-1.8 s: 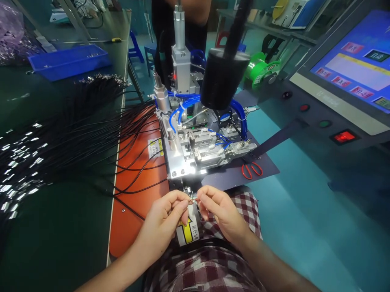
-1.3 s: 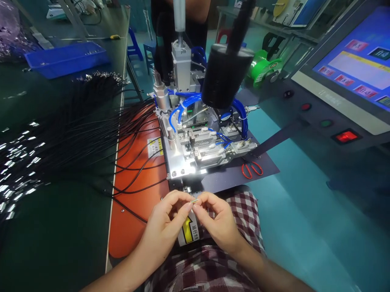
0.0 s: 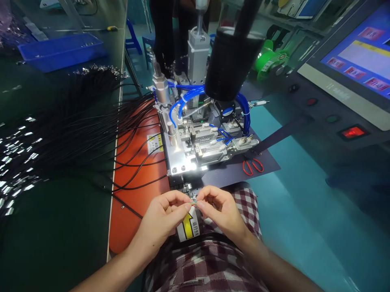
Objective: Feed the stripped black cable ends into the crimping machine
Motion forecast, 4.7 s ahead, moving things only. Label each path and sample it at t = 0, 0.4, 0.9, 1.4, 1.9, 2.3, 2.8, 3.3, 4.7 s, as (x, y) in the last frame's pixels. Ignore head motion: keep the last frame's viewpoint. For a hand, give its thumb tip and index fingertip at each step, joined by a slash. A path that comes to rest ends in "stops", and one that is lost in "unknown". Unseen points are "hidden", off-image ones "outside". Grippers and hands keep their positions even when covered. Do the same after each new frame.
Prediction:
left hand: (194, 201)/(192, 207) (193, 202)/(191, 208) (194, 204)/(191, 209) (196, 206)/(193, 211) (194, 203)/(191, 211) (193, 202)/(191, 209) (192, 201)/(190, 208) (192, 200)/(190, 209) (177, 197)/(189, 187)
right hand: (196, 203)/(199, 204) (195, 203)/(198, 205) (200, 199)/(201, 204) (196, 200)/(201, 207) (198, 197)/(199, 202) (195, 200)/(195, 206) (196, 197)/(195, 203) (196, 196)/(196, 202) (192, 181)/(196, 188)

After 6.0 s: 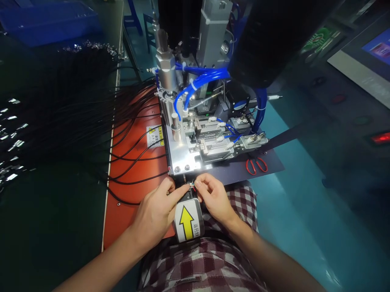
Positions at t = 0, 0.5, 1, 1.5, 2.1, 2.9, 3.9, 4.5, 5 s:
right hand: (195, 181)/(198, 188) (195, 182)/(197, 188) (195, 181)/(198, 188) (195, 181)/(198, 188) (198, 183)/(197, 188) (194, 182)/(196, 189) (197, 181)/(194, 186) (196, 181)/(196, 188) (199, 188)/(200, 196)

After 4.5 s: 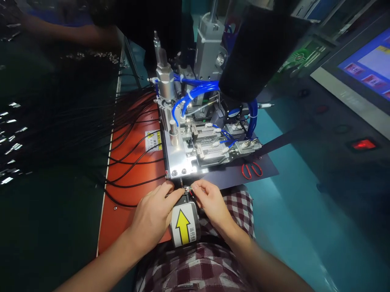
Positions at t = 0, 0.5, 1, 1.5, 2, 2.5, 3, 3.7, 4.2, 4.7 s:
black cable with stripped end: (124, 205) (124, 205) (124, 205) (123, 206) (125, 207) (121, 215) (120, 216) (122, 193) stops
left hand: (172, 199)/(183, 190) (173, 198)/(184, 190) (174, 197)/(186, 191) (173, 197)/(185, 192) (172, 202)/(184, 192) (185, 207)/(185, 197) (182, 204)/(187, 196) (150, 218)/(160, 198) stops
right hand: (193, 185)/(193, 192) (196, 191)/(196, 200) (194, 184)/(194, 192) (191, 184)/(194, 191) (192, 184)/(194, 191) (185, 190)/(187, 199) (185, 190)/(186, 198) (191, 184)/(192, 192) (192, 184)/(193, 192) (201, 185)/(201, 197)

